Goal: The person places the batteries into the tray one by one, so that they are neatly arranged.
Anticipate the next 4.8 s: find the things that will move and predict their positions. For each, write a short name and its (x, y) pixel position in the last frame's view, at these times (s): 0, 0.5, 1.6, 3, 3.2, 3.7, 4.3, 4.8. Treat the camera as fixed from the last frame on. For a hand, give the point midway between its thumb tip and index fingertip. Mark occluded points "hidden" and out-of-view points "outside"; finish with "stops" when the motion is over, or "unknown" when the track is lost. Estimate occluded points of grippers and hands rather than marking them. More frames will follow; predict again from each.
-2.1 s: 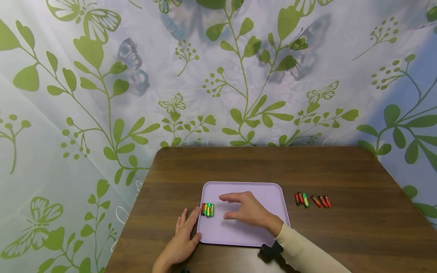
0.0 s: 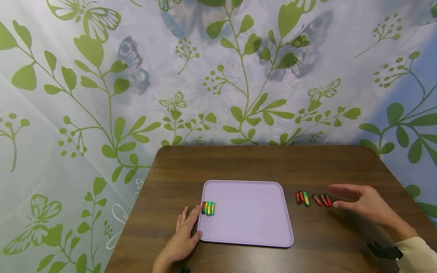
red and black battery: (328, 200) (328, 200) (330, 199) (269, 200) (260, 201) (245, 203) (226, 205) (217, 206)
right hand: (335, 196) (332, 197) (331, 197) (271, 201) (263, 202) (248, 204) (227, 205) (219, 207)

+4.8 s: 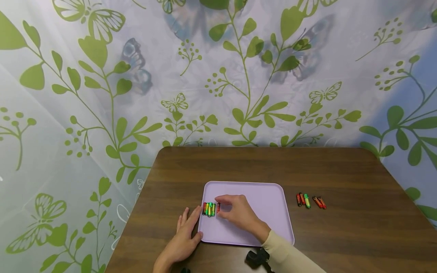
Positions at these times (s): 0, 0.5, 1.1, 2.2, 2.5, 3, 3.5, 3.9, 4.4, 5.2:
right hand: (220, 208) (217, 210) (217, 210) (239, 208) (249, 211) (273, 211) (296, 209) (311, 208) (323, 205) (324, 202)

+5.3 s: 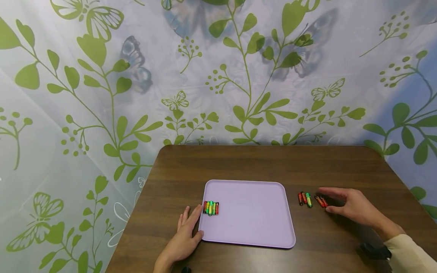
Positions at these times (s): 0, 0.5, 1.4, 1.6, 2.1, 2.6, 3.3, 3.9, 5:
red and black battery: (324, 202) (324, 200) (322, 197) (313, 196) (284, 198) (259, 202) (235, 202) (220, 207) (220, 208)
right hand: (325, 200) (325, 201) (325, 198) (316, 197) (286, 198) (262, 202) (237, 202) (222, 208) (221, 208)

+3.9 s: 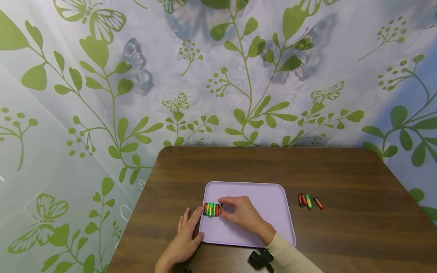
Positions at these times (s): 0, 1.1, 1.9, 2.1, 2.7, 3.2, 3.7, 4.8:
right hand: (223, 210) (222, 210) (238, 208) (245, 208) (267, 207) (283, 206) (304, 203) (319, 203)

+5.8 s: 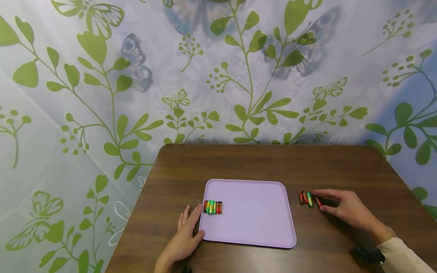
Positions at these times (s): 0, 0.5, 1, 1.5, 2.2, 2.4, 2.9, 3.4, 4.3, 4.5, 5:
red and black battery: (318, 201) (296, 200) (255, 201) (226, 210) (220, 215) stops
lavender plastic tray: (247, 212) (247, 212) (247, 213) (245, 218) stops
left hand: (207, 220) (206, 220) (206, 223) (204, 227) (202, 229) stops
right hand: (320, 201) (298, 201) (259, 203) (228, 212) (221, 216) (220, 217) (226, 213) (267, 200) (311, 194) (310, 195) (311, 198)

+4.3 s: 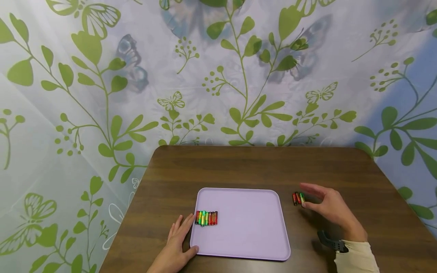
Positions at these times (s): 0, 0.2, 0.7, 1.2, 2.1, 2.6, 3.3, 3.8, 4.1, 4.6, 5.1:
green and yellow battery: (302, 199) (302, 199) (302, 199) (294, 199) (236, 210) (221, 218) stops
right hand: (305, 195) (304, 196) (304, 199) (297, 198) (239, 211) (224, 219) (226, 215) (255, 200) (278, 194) (296, 195) (299, 195)

